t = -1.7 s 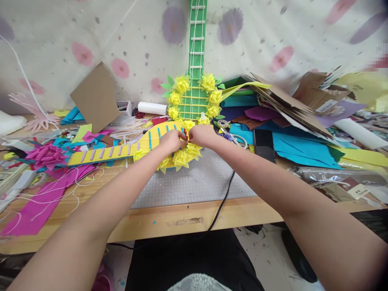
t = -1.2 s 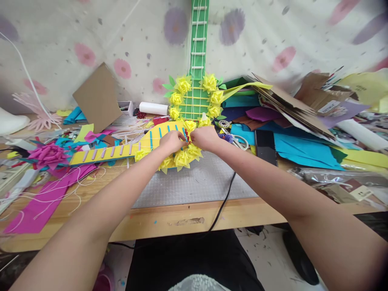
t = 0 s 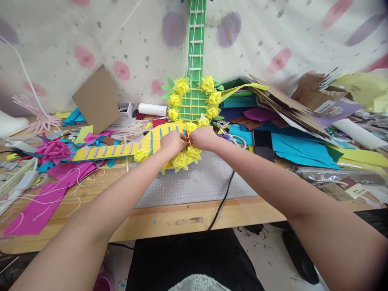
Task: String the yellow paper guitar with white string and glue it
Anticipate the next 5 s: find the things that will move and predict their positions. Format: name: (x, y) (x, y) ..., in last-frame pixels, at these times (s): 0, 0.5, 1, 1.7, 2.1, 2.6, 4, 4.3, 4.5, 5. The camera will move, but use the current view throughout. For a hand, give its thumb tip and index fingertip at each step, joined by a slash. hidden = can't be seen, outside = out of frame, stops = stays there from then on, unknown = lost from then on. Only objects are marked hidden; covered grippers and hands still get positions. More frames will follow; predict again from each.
white string: hidden hidden hidden hidden hidden (173, 142) hidden hidden (138, 146) (135, 149)
left hand: (189, 143)/(185, 142) (189, 144)/(184, 142) (185, 146)/(181, 145) (185, 151)/(182, 148) (190, 145)/(182, 147) (185, 145)/(180, 147) unknown
right hand: (193, 141)/(193, 141) (197, 145)/(195, 149) (191, 146)/(187, 150) (183, 144)/(183, 142) (186, 145)/(187, 144) (180, 141)/(183, 140) (191, 137)/(189, 138) (190, 143)/(188, 144) (192, 144)/(189, 143) (205, 152)/(204, 151)

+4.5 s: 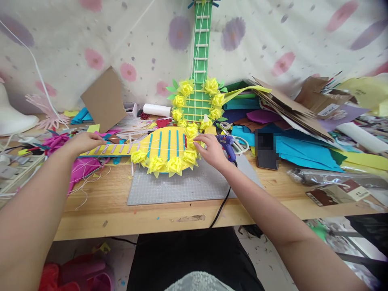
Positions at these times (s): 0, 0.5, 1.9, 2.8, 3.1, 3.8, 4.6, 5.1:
yellow paper guitar: (156, 146) (156, 146) (156, 146) (156, 145) (165, 147) (170, 148) (184, 146) (185, 143)
blue hot glue gun: (228, 142) (228, 142) (227, 142) (225, 142) (225, 142) (234, 137) (196, 112) (156, 130)
white string: (142, 145) (140, 148) (141, 150) (141, 148) (150, 150) (156, 150) (167, 148) (178, 147)
left hand: (107, 143)/(102, 145) (102, 147)/(97, 150) (102, 150)/(102, 148) (102, 150)/(102, 149) (110, 151)/(109, 150) (117, 152)/(116, 150) (138, 152)/(137, 149) (129, 148)/(129, 149)
right hand: (195, 143)/(193, 142) (208, 152)/(208, 150) (226, 148)/(238, 150) (196, 149)/(202, 141) (204, 154)/(210, 145) (227, 141)/(230, 144) (185, 119)/(189, 120) (146, 140)/(153, 134)

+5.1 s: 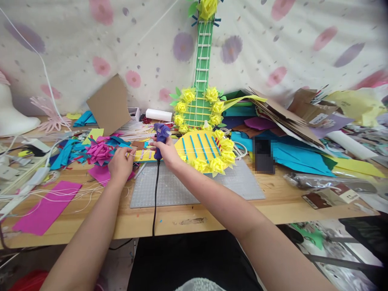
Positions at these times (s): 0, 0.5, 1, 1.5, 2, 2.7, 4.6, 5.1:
yellow paper guitar: (188, 147) (188, 147) (188, 147) (188, 148) (195, 147) (220, 149) (215, 150) (216, 148)
blue hot glue gun: (161, 133) (145, 140) (137, 140) hidden hidden (154, 145) (90, 146) (99, 135)
white string: (181, 150) (177, 151) (178, 152) (178, 152) (189, 150) (206, 150) (196, 152) (197, 151)
left hand: (133, 151)/(132, 152) (125, 150)/(126, 148) (138, 150)/(134, 147) unknown
right hand: (151, 143)/(157, 138) (133, 149)/(143, 141) (133, 152)/(139, 142) (138, 157)/(146, 139) (167, 162)/(164, 150) (178, 161)/(179, 145) (167, 152)/(167, 153) (166, 152)/(166, 154)

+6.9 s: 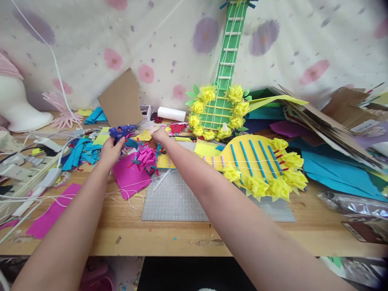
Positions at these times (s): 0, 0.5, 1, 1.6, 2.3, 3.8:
yellow paper guitar: (233, 158) (233, 158) (233, 158) (239, 160) (236, 159) (241, 156)
blue hot glue gun: (122, 133) (128, 140) (126, 145) stops
white string: (206, 161) (206, 161) (193, 156) (182, 162) (183, 141) (183, 141)
magenta paper sheet: (131, 175) (131, 175) (131, 175) (131, 175) (130, 174) (146, 180)
left hand: (124, 139)/(124, 139) (132, 146)/(129, 146) (105, 141)/(94, 131) (177, 172)/(172, 173) (135, 188)/(134, 183) (138, 174)/(154, 162)
right hand: (152, 135)/(150, 132) (171, 137)/(168, 133) (194, 150)/(192, 148) (189, 165)/(186, 165) (185, 169)/(183, 154) (187, 152)/(187, 137)

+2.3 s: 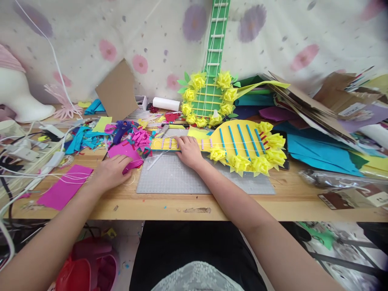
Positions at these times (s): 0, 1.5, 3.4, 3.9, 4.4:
yellow paper guitar: (223, 141) (227, 138) (228, 136) (228, 135) (226, 139)
magenta paper sheet: (126, 156) (141, 161) (113, 158) stops
left hand: (130, 168)/(130, 164) (133, 156)/(147, 146) (163, 137)/(162, 140) (161, 139)/(160, 141) (165, 155)/(162, 152)
right hand: (176, 152)/(174, 138) (177, 136)/(177, 122) (177, 137)/(177, 123) (178, 136)/(177, 122) (178, 144)/(176, 132)

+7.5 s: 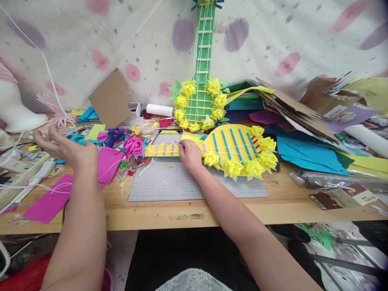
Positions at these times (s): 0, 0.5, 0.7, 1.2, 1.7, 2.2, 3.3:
white string: (167, 145) (179, 143) (183, 143) (181, 141) (160, 137) (159, 131) (164, 128)
left hand: (86, 133)/(58, 122) (171, 150)/(172, 149) (179, 152)/(178, 149) (178, 142)/(175, 145) unknown
right hand: (179, 144)/(178, 145) (188, 141)/(184, 138) (191, 142)/(185, 140) (187, 146)/(181, 139) (187, 146)/(182, 140) (174, 141)/(175, 131) (174, 140)/(179, 132)

